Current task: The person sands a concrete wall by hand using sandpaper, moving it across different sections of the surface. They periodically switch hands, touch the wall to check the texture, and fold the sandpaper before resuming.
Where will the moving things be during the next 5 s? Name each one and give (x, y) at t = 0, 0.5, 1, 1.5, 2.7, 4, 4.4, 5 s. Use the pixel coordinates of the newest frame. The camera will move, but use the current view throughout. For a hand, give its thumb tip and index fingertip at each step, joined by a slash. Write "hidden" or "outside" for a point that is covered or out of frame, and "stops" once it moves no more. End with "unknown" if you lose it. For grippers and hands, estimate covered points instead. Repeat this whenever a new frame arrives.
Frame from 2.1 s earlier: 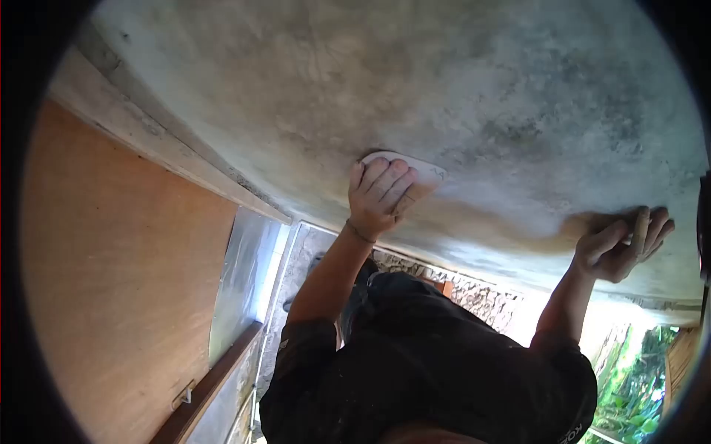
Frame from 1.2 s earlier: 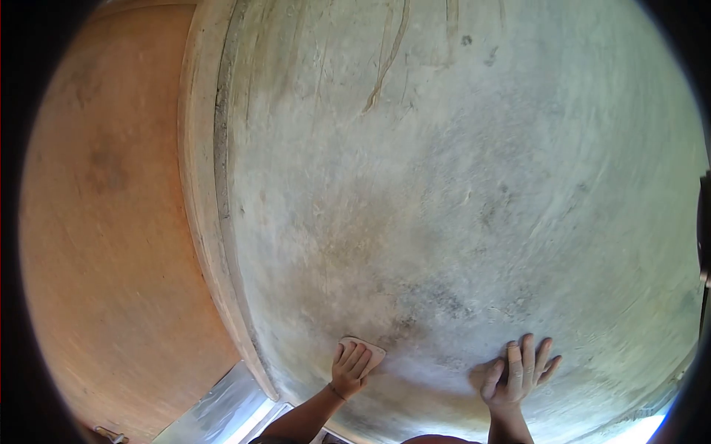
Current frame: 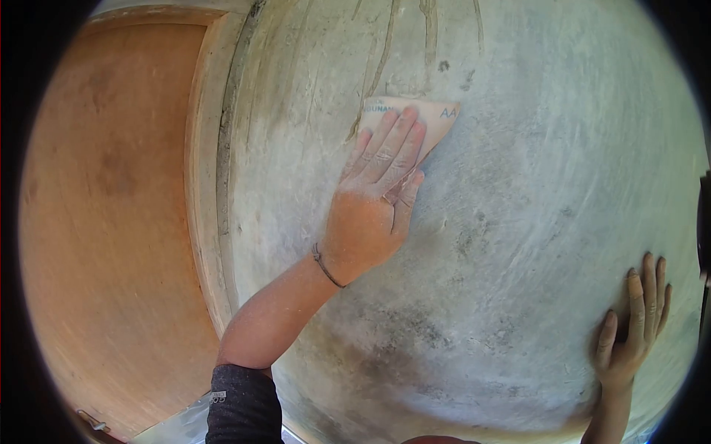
beige sandpaper sheet: (407, 128) (404, 130) (405, 123) (422, 66) (432, 66) (464, 72) (465, 21) (450, 55)
left hand: (415, 175)/(421, 125) (409, 179)/(415, 132) (412, 172)/(422, 122) (437, 109)/(439, 63) (447, 103)/(447, 64) (486, 114)/(480, 74) (489, 52)/(478, 28) (459, 97)/(468, 53)
right hand: (619, 312)/(635, 272) (614, 310)/(632, 267) (617, 309)/(630, 271) (618, 307)/(628, 272) (622, 144)/(617, 116) (634, 146)/(629, 125) (635, 149)/(631, 130) (635, 149)/(636, 132)

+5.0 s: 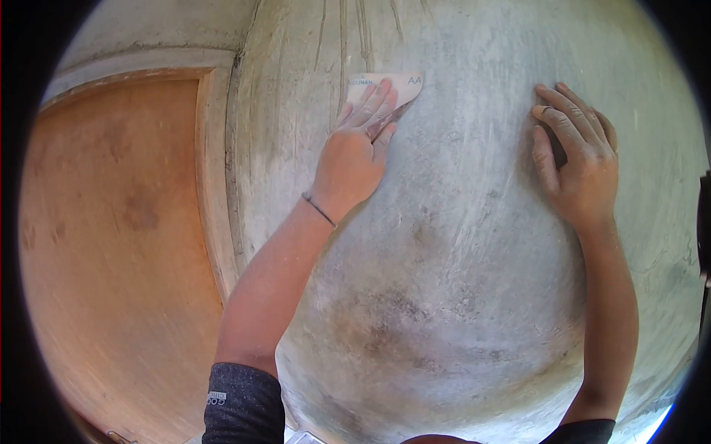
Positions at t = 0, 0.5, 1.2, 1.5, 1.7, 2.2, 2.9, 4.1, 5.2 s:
beige sandpaper sheet: (382, 94) (394, 109) (400, 44) (397, 65) (391, 28) (392, 32) (370, 327) (321, 215) (321, 226)
left hand: (394, 125)/(396, 88) (408, 143)/(412, 103) (407, 65)/(402, 41) (409, 87)/(403, 59) (395, 53)/(386, 44) (401, 51)/(393, 34) (378, 346)/(377, 326) (339, 244)/(331, 213) (337, 246)/(330, 218)
right hand: (548, 128)/(546, 113) (550, 131)/(547, 117) (554, 131)/(554, 120) (552, 128)/(554, 120) (551, 128)/(552, 119) (549, 123)/(550, 115) (551, 125)/(551, 118) (539, 115)/(556, 105) (512, 119)/(532, 94)

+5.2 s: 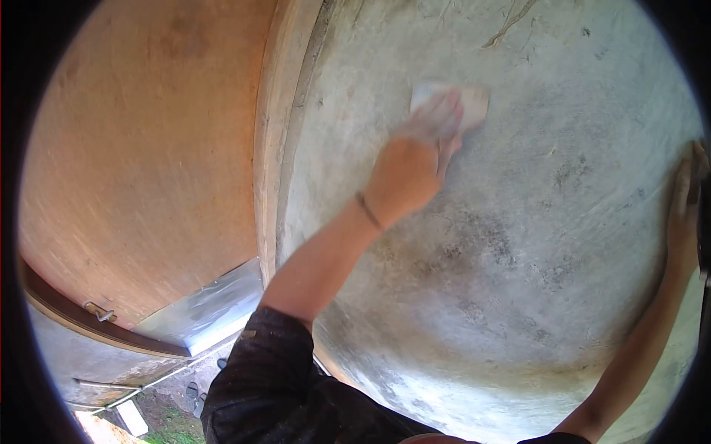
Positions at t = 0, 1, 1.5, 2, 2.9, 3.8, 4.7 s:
beige sandpaper sheet: (449, 108) (466, 96) (460, 76) (481, 46) (479, 35) (477, 22) (494, 20)
left hand: (460, 140)/(464, 105) (470, 135)/(477, 97) (465, 115)/(473, 77) (489, 81)/(492, 52) (489, 72)/(489, 47) (492, 56)/(483, 31) (506, 55)/(498, 30)

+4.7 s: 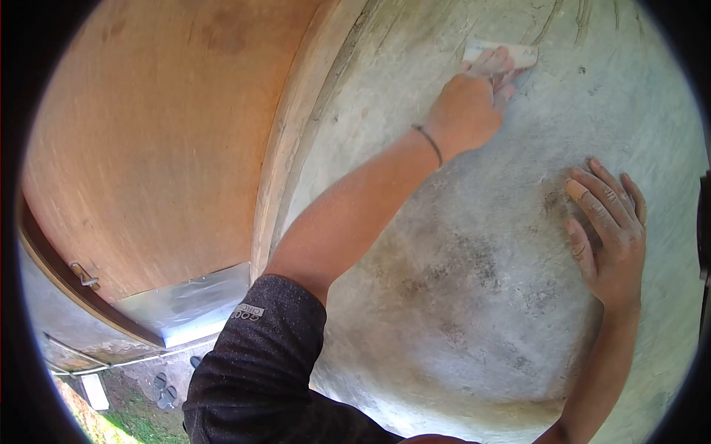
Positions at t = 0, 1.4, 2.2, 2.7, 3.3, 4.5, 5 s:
beige sandpaper sheet: (500, 58) (508, 59) (518, 55) (515, 45) (512, 43) (488, 94) (479, 111)
left hand: (507, 90)/(503, 68) (515, 92)/(517, 63) (522, 82)/(523, 58) (523, 73)/(517, 56) (521, 80)/(509, 60) (495, 126)/(496, 94) (486, 143)/(490, 109)
right hand: (574, 217)/(576, 191) (573, 225)/(576, 198) (573, 220)/(578, 192) (575, 217)/(579, 189) (572, 215)/(578, 190) (580, 225)/(584, 207) (574, 215)/(578, 196)

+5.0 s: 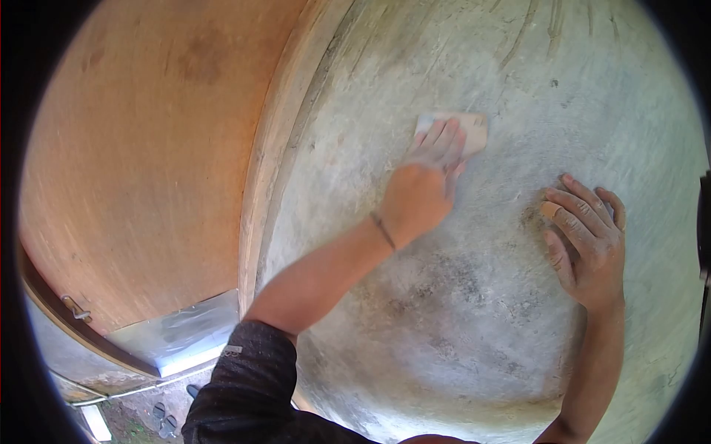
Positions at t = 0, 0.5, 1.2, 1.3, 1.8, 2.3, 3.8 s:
beige sandpaper sheet: (452, 133) (442, 122) (439, 78) (424, 132) (417, 154) (413, 141) (496, 132)
left hand: (461, 164)/(463, 130) (452, 149)/(450, 117) (449, 108)/(441, 91) (434, 161)/(431, 132) (425, 175)/(424, 148) (417, 168)/(420, 143) (501, 158)/(512, 127)
right hand: (551, 229)/(554, 210) (554, 240)/(557, 220) (552, 247)/(555, 230) (551, 248)/(554, 231) (549, 243)/(551, 228) stops

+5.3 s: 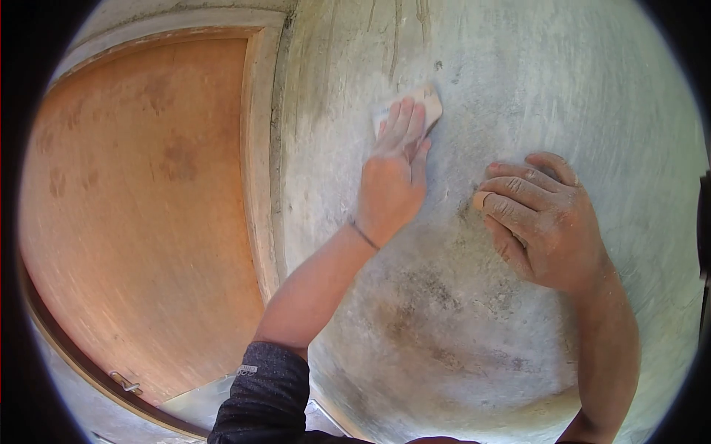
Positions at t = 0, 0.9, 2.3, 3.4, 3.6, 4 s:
beige sandpaper sheet: (408, 117) (409, 124) (382, 254) (433, 106) (437, 123) (406, 107)
left hand: (423, 141)/(419, 103) (425, 145)/(419, 114) (386, 278)/(394, 251) (402, 221)/(376, 192) (418, 227)/(400, 195) (422, 218)/(407, 186)
right hand: (491, 215)/(494, 207) (485, 216)/(486, 207) (483, 216)/(476, 206) (441, 146)/(416, 105) (442, 158)/(423, 121) (412, 136)/(394, 99)

